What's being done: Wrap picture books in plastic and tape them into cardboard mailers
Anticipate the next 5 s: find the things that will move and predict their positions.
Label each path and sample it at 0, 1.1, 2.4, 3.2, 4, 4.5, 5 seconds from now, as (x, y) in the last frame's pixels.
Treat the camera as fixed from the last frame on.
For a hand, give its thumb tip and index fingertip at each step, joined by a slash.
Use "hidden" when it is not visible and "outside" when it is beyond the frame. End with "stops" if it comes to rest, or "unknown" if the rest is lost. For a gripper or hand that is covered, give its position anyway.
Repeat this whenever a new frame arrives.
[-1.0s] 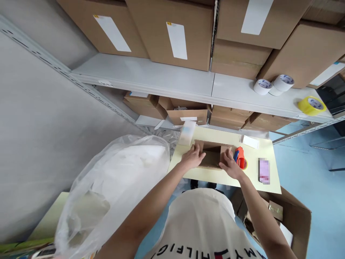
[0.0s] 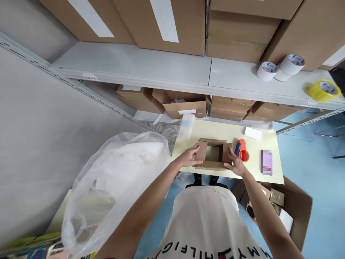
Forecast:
orange and blue tape dispenser: (242, 150) (242, 150) (226, 151) (227, 152) stops
left hand: (202, 164)/(201, 146) (207, 153)/(199, 141) (213, 159)/(214, 148) (217, 146)/(215, 150) (197, 148)/(194, 149) (201, 150)/(200, 148) unknown
right hand: (223, 165)/(224, 154) (222, 160)/(232, 144) (229, 142)/(230, 148) (232, 145)/(230, 150) (234, 147)/(233, 149) stops

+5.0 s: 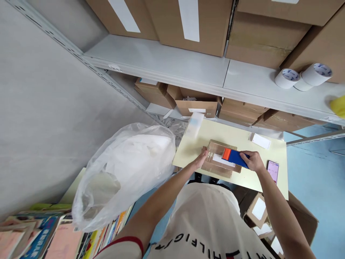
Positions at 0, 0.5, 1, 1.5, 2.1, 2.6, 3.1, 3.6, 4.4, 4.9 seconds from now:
small cardboard box: (220, 158) (220, 157) (214, 153) (213, 153) (217, 153) (218, 155) (221, 152) (223, 155) (227, 156) (226, 152)
orange and blue tape dispenser: (234, 157) (238, 158) (244, 158) (245, 161) (252, 160) stops
right hand: (241, 153)/(238, 155) (244, 154)/(241, 156) (248, 155)/(245, 156) (246, 159)/(253, 163) (249, 167)/(251, 162) (234, 156)/(235, 151) unknown

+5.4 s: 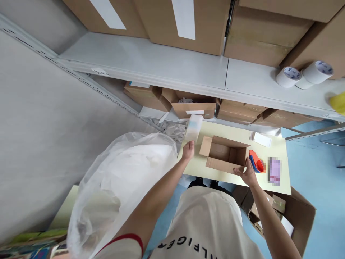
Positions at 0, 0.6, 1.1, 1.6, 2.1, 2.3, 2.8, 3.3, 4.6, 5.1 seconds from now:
small cardboard box: (226, 154) (225, 154) (225, 152) (226, 154) (228, 154) (228, 154) (228, 153) (225, 155) (229, 165) (230, 165)
orange and blue tape dispenser: (257, 162) (257, 162) (257, 162) (257, 162) (257, 162) (257, 162) (257, 162) (257, 162) (240, 159) (242, 159)
white plastic-wrapped item: (194, 128) (194, 128) (208, 129) (229, 152) (227, 153) (227, 153) (227, 153) hidden hidden hidden
left hand: (194, 141)/(196, 141) (191, 136)/(189, 132) (192, 130)/(193, 127) (216, 144)/(220, 144) (199, 147)/(195, 139) (213, 163)/(210, 147) (206, 151)/(207, 146) (206, 154)/(208, 145) (220, 152)/(220, 148) (231, 152)/(228, 154)
right hand: (235, 167)/(246, 156) (233, 167)/(246, 158) (232, 164)/(243, 155) (232, 163)/(241, 153) (251, 159)/(256, 152) (243, 166)/(238, 155) (241, 159)/(240, 153) (238, 159)/(236, 149) (247, 152)/(252, 161) (249, 154)/(253, 162)

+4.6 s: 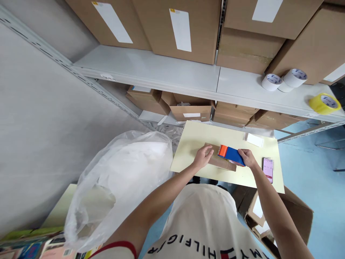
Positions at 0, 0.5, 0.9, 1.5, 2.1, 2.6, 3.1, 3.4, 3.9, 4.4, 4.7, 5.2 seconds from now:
orange and blue tape dispenser: (231, 155) (233, 156) (234, 156) (234, 156) (235, 157) (231, 156) (233, 156) (251, 164) (251, 165) (249, 164) (250, 160) (250, 165)
left hand: (214, 150)/(214, 147) (223, 149)/(221, 151) (221, 147)/(222, 151) (218, 147)/(221, 151) (199, 147)/(199, 151) (201, 151)/(198, 144) (215, 168)/(220, 146) (213, 165)/(218, 145) (231, 170)/(234, 155) (232, 170)/(234, 164) (223, 161)/(222, 148) (203, 156)/(202, 148)
right hand: (238, 149)/(243, 157) (240, 150)/(245, 158) (240, 150)/(245, 158) (241, 150)/(246, 159) (240, 151)/(247, 161) (237, 151)/(245, 160) (238, 150)/(245, 159) (255, 158)/(261, 167) (252, 161)/(258, 169) (246, 161)/(251, 164) (251, 166)/(250, 167) (231, 174)/(237, 160)

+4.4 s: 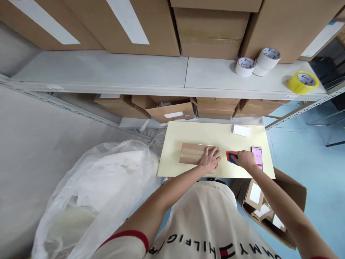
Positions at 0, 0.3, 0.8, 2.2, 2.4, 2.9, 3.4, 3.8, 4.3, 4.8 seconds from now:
orange and blue tape dispenser: (234, 158) (237, 152) (236, 158) (235, 158) (236, 157) (234, 163) (232, 166) (222, 174) (217, 174) (215, 171)
left hand: (218, 166)/(220, 159) (207, 159)/(205, 145) (184, 157)/(185, 149) (217, 148)/(219, 143) (227, 145)/(227, 141) (236, 149)/(232, 154) (227, 156)/(224, 155) (215, 148)/(212, 148) (212, 156)/(213, 153) (203, 157)/(207, 153)
right hand: (231, 154)/(237, 157) (238, 158)/(238, 159) (218, 170)/(223, 155) (228, 163)/(232, 161) (233, 162)/(232, 163) (236, 170)/(231, 172) (234, 171)/(228, 178) (223, 177)/(216, 184) (218, 177)/(211, 185) (217, 172)/(209, 174)

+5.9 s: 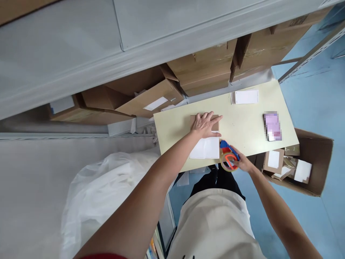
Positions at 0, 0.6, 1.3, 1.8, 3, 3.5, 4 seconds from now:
small cardboard box: (205, 137) (198, 131) (196, 129) (194, 128) (189, 129) (188, 129) (183, 133)
orange and blue tape dispenser: (229, 155) (228, 129) (220, 158) (216, 120) hidden (205, 157) (220, 140)
left hand: (221, 135)/(221, 117) (210, 132)/(204, 114) (215, 128)/(206, 111) (207, 132)/(196, 110) (211, 129)/(201, 111) (212, 129)/(201, 111) (192, 142)/(189, 134)
right hand: (233, 163)/(229, 146) (231, 135)/(226, 121) (224, 168)/(225, 151) (220, 124)/(214, 112) unknown

